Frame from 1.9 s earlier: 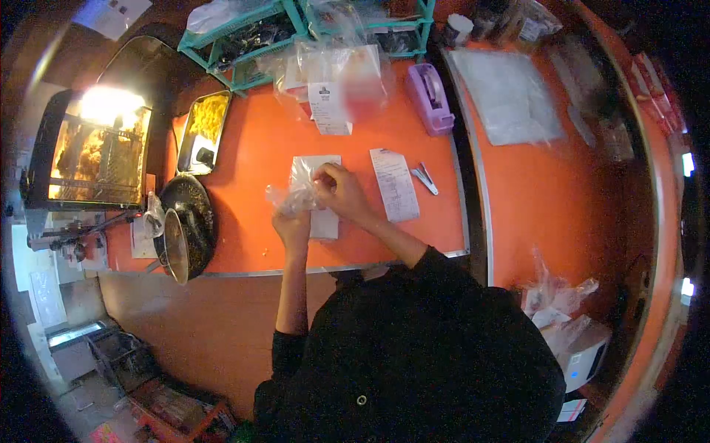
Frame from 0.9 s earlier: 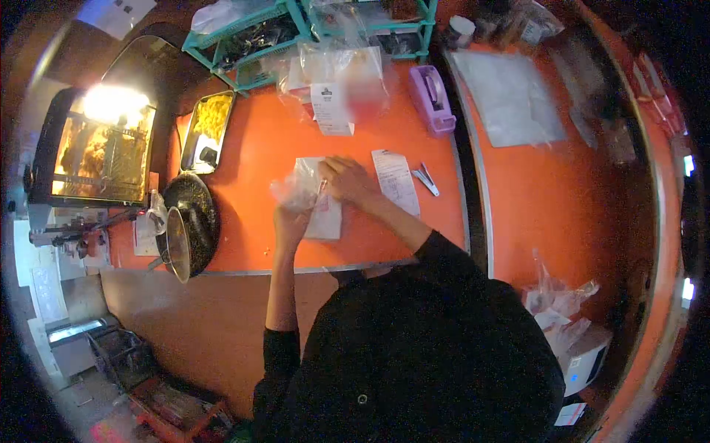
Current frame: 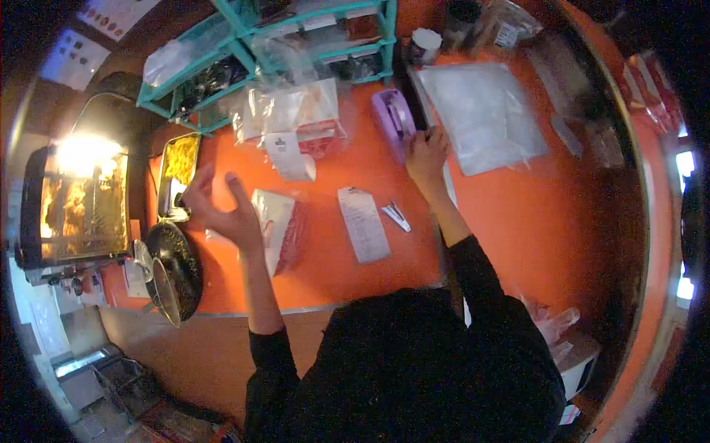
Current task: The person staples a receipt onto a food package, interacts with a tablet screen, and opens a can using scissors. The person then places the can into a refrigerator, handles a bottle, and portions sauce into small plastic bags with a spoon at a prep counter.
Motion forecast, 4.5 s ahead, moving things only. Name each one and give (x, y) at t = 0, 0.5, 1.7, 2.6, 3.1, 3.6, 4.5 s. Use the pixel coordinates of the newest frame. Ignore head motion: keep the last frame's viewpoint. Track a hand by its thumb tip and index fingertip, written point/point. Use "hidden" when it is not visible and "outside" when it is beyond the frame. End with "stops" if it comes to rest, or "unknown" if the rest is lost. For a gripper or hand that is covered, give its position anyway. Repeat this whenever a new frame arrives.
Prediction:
white and red food package in a clear bag: (277, 230) (277, 230) (277, 230) (267, 236) (437, 259) (445, 315) (436, 319)
printed paper receipt: (364, 225) (364, 225) (287, 261) (262, 265) (406, 285) (394, 351) (397, 362)
left hand: (228, 169)/(212, 170) (413, 160)/(414, 165) (251, 275)/(252, 276) (260, 252)/(262, 236) (410, 225)/(418, 206) (416, 295)/(428, 254) (325, 286)/(323, 259)
right hand: (409, 139)/(421, 136) (449, 217)/(453, 217) (307, 263)/(308, 263) (334, 304)/(341, 296) (409, 390)/(410, 386) outside (554, 428)/(564, 427)

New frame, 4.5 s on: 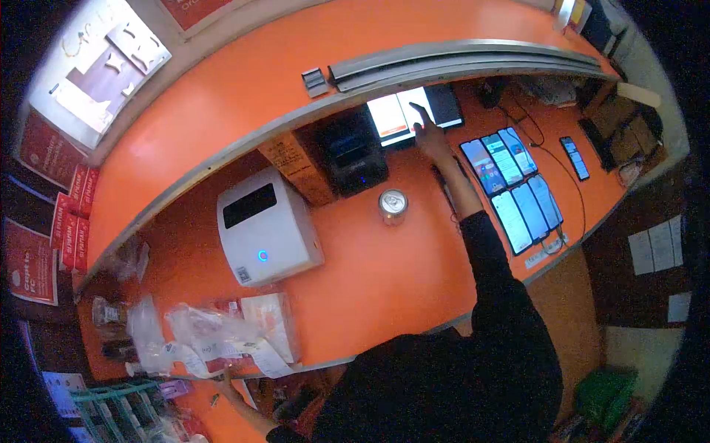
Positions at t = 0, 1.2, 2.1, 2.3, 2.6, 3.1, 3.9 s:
pink drink can: (393, 207) (390, 213) outside outside hidden hidden hidden
left hand: (213, 374)/(208, 370) (242, 380)/(230, 386) outside outside outside outside unknown
right hand: (414, 128)/(414, 108) (382, 210)/(391, 199) outside outside unknown

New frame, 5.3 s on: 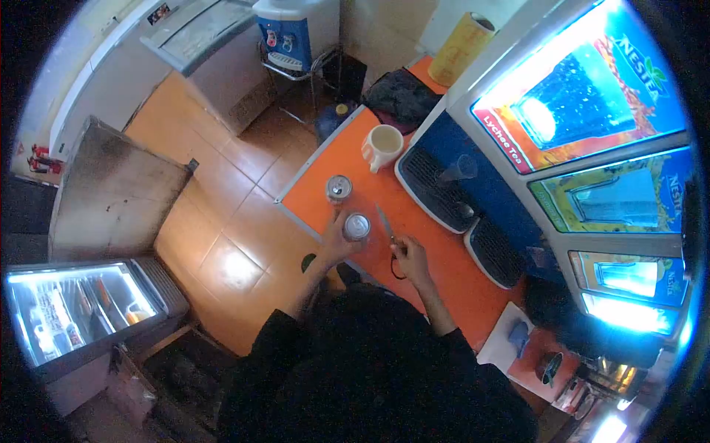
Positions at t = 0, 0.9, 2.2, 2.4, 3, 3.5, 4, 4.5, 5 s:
pink drink can: (356, 229) (367, 225) stops
black-handled scissors: (394, 244) (404, 247) (413, 241) (410, 240) (410, 239) (408, 238) (406, 235) (407, 234) (396, 239)
left hand: (364, 239)/(356, 214) (373, 232)/(359, 210) (376, 233)/(365, 213) stops
right hand: (392, 246)/(397, 240) (405, 243)/(412, 251) (409, 239)/(421, 245) (404, 237)/(416, 240) (404, 238)/(416, 243) (402, 234)/(414, 236) (402, 230)/(415, 231) (401, 232)/(411, 232) (388, 229)/(403, 231)

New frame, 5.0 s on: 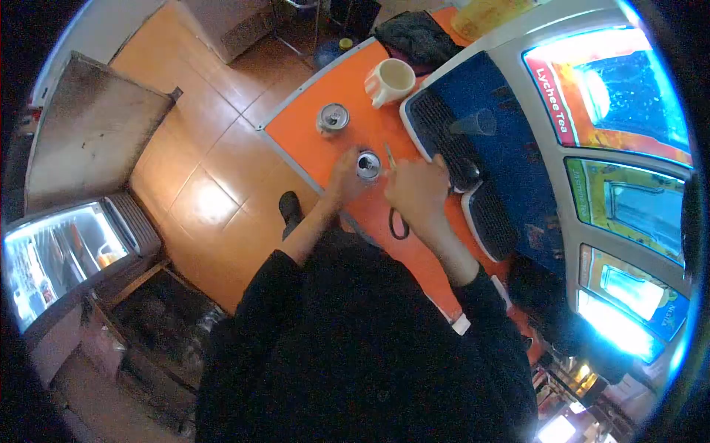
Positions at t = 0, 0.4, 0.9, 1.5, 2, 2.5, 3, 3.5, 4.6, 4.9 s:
pink drink can: (366, 167) (363, 168) (351, 193) outside hidden hidden hidden (65, 332) (45, 271) (52, 246)
black-handled scissors: (396, 186) (421, 205) (418, 175) stops
left hand: (374, 174)/(365, 150) (373, 181)/(361, 152) (384, 199)/(350, 161) outside unknown
right hand: (389, 172)/(404, 178) (422, 198)/(424, 208) (378, 168)/(398, 146) (314, 145)/(351, 112) (257, 162)/(277, 134) (163, 208)/(163, 190) (143, 206)/(147, 200) (43, 336)/(34, 323) unknown

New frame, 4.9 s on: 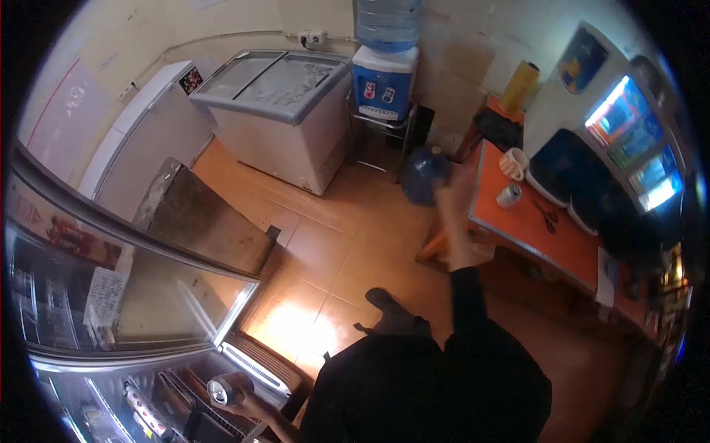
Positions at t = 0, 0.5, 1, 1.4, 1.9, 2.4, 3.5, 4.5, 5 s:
pink drink can: (227, 391) (205, 380) (89, 421) hidden outside hidden hidden outside outside
silver-white drink can: (509, 196) (420, 201) (269, 214) (129, 357) (113, 377) (103, 402) hidden hidden hidden
glass refrigerator door: (117, 282) (117, 282) (117, 282) (117, 282) (117, 282) (117, 282) (117, 282) (109, 255) (115, 280)
left hand: (233, 377)/(212, 384) (206, 362)/(192, 377) (86, 412)/(84, 420) unknown
right hand: (443, 179)/(456, 160) (455, 171)/(461, 154) (267, 226)/(266, 197) (137, 361)/(123, 341) (121, 382)/(110, 369) (111, 404)/(99, 391) unknown

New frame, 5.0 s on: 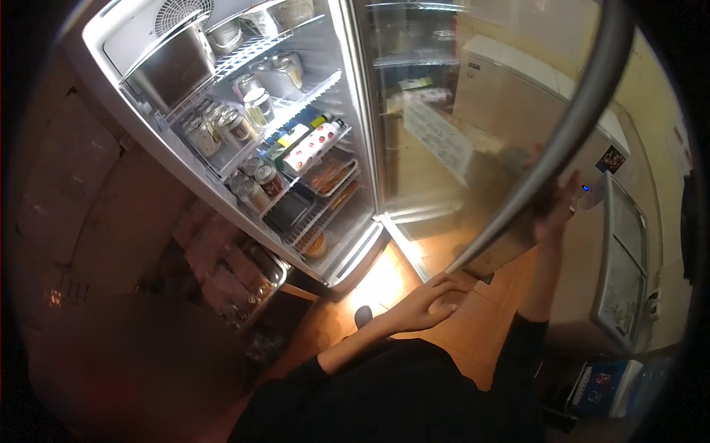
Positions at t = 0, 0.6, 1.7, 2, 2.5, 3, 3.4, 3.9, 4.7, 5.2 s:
glass refrigerator door: (472, 138) (335, 153) (350, 22) (415, 21) (481, 33) (187, 433) stops
white bottle with red dots: (312, 145) (312, 145) (296, 158) (292, 161) (325, 150) (322, 352) (339, 434) outside (287, 433) (293, 422)
black bottle cap: (338, 123) hidden hidden hidden (345, 140) (339, 304) (340, 374) (310, 388) (272, 394) (216, 341)
left hand: (455, 307)/(464, 289) (367, 296)/(338, 282) (316, 159)/(309, 144) (327, 154)/(319, 134) (342, 164)/(321, 139) (346, 315)/(294, 341) (361, 405)/(299, 427) (368, 433)/(311, 406) (323, 411)/(269, 405) (326, 424)/(266, 412)
right hand: (574, 173)/(540, 157) (464, 371)/(463, 375) (380, 269)/(429, 213) (407, 255)/(456, 216) (438, 261)/(506, 190) (299, 343)/(320, 332) outside outside outside (208, 422)/outside

